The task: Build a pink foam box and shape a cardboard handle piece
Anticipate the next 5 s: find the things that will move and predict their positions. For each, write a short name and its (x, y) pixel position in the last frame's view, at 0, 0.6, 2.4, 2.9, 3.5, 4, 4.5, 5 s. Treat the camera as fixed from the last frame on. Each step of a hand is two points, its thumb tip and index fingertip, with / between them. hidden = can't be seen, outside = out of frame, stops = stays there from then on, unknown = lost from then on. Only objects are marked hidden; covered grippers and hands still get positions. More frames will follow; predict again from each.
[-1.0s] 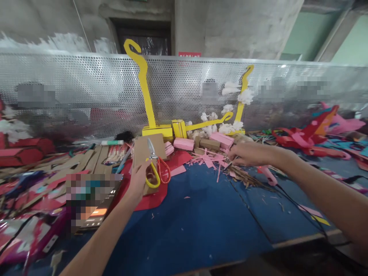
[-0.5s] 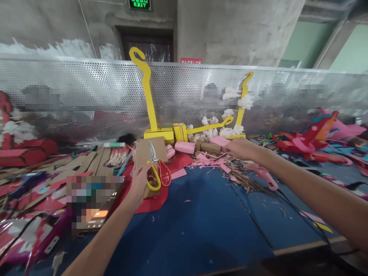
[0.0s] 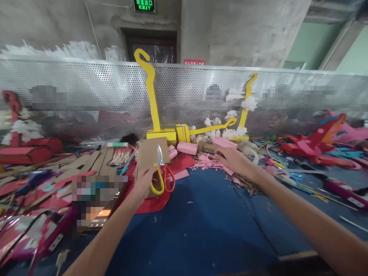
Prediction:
scissors with yellow and red handles: (162, 172) (171, 191) stops
slim metal craft knife: hidden (217, 164) (231, 153) (235, 147) (251, 143) (238, 145) (225, 148) (221, 149)
left hand: (160, 166)/(159, 172) (176, 180)/(176, 180) (202, 149)/(204, 147) (215, 168)/(213, 170) (184, 143)/(198, 132) (175, 135)/(175, 134) (166, 134)/(168, 132) (199, 120)/(202, 125)

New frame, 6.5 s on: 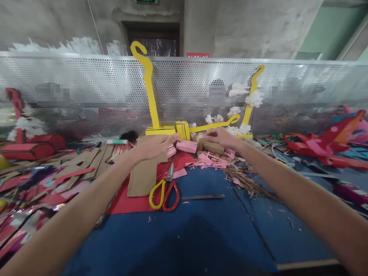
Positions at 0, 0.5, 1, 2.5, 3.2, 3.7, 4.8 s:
scissors with yellow and red handles: (166, 189) (166, 189) (166, 189) (166, 189) (166, 189) (166, 189) (187, 186)
notched brown cardboard sheet: (145, 169) (145, 169) (145, 169) (145, 169) (149, 160) (148, 160) (155, 153)
slim metal craft knife: (204, 197) (204, 197) (204, 197) (211, 182) (212, 178) (210, 172) hidden
left hand: (178, 135)/(183, 142) (166, 160)/(171, 169) (162, 168)/(166, 169) (160, 170)/(162, 173) (151, 163)/(146, 157) (148, 162)/(141, 154) (149, 157)/(143, 152)
right hand: (203, 138)/(205, 139) (218, 110)/(228, 112) (214, 121)/(213, 126) (213, 190)/(220, 197) (213, 180)/(221, 187) (214, 174)/(214, 173) (197, 189)/(193, 185)

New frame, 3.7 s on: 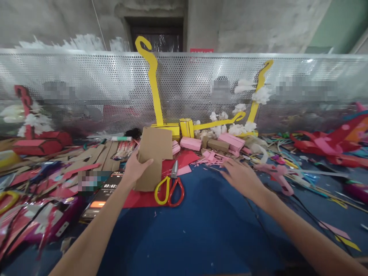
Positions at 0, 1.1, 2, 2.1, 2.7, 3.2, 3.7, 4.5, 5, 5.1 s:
scissors with yellow and red handles: (171, 185) (191, 183) (205, 173) (204, 176) (200, 176) (201, 173) (199, 180) (197, 180) (201, 176) (201, 177)
notched brown cardboard sheet: (154, 157) (160, 151) (156, 144) (153, 143) (150, 137) (152, 136) (155, 139) (149, 138) (147, 136) (147, 135)
left hand: (153, 159)/(146, 151) (155, 154)/(149, 149) (160, 160)/(151, 148) (160, 159)/(151, 148) (159, 161)/(152, 149) (160, 159)/(155, 150) (155, 157)/(152, 149) (154, 159)/(149, 151) stops
right hand: (220, 172)/(220, 171) (202, 187)/(197, 183) (200, 180)/(205, 175) (199, 185)/(205, 174) (201, 184)/(203, 174) (202, 182)/(206, 175) (202, 190)/(201, 179) (199, 191)/(200, 184) (200, 188)/(203, 177) (199, 190)/(203, 178)

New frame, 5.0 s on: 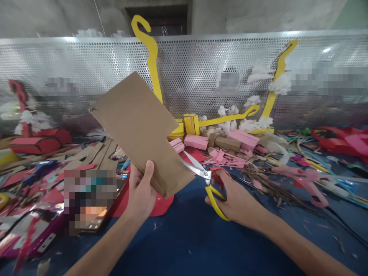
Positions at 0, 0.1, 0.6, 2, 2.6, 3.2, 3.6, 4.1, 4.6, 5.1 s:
scissors with yellow and red handles: (209, 179) (208, 181) (205, 181) (210, 181) (209, 186) (201, 198) (199, 196) (198, 199) (197, 201) (203, 205)
notched brown cardboard sheet: (143, 133) (142, 132) (143, 132) (167, 153) (140, 144) (152, 140) (156, 137) (151, 131) (148, 129) (137, 126)
left hand: (151, 161)/(144, 149) (151, 161)/(144, 149) (155, 163)/(148, 150) (159, 162)/(163, 159) (144, 155)/(134, 145) (161, 163)/(160, 158) (174, 169)/(176, 181) (172, 170)/(168, 190) (171, 169)/(171, 183) (176, 176)/(173, 196)
right hand: (209, 195)/(212, 182) (207, 198)/(212, 182) (208, 194)/(210, 188) (206, 200)/(211, 183) (209, 196)/(210, 200) (200, 212)/(200, 212) (199, 212)/(197, 210) (200, 214)/(197, 214) (197, 217)/(197, 216) (196, 236)/(198, 214)

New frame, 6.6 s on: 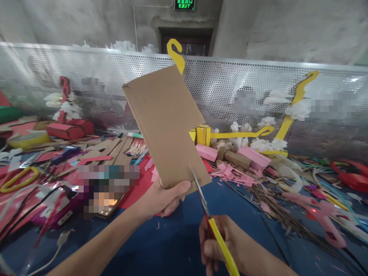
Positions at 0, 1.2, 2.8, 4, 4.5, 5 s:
scissors with yellow and red handles: (210, 219) (211, 209) (197, 181) (180, 183) stops
notched brown cardboard sheet: (167, 126) (113, 123) (153, 132) (208, 207) stops
left hand: (189, 180)/(180, 203) (147, 144)/(144, 151) (161, 157)/(161, 158) (209, 239)/(211, 191) (203, 222)/(206, 198) (201, 216)/(205, 201)
right hand: (201, 248)/(204, 249) (210, 235)/(215, 227) (211, 184)/(208, 176) (239, 179)/(224, 188) (228, 192)/(229, 193) (223, 194)/(227, 199)

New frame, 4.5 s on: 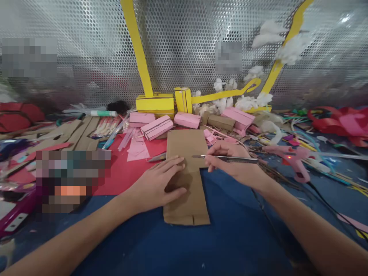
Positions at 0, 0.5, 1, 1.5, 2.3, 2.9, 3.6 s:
slim metal craft knife: (225, 158) (218, 156) (218, 157) (218, 158) (193, 157) (193, 147) (194, 147)
left hand: (183, 190)/(187, 167) (181, 185)/(185, 171) stops
right hand: (206, 157)/(208, 158) (201, 161)/(207, 165) (202, 161)/(206, 165) (200, 162)/(204, 166) (209, 119)/(208, 146) (185, 124)/(196, 148) (194, 122)/(198, 152)

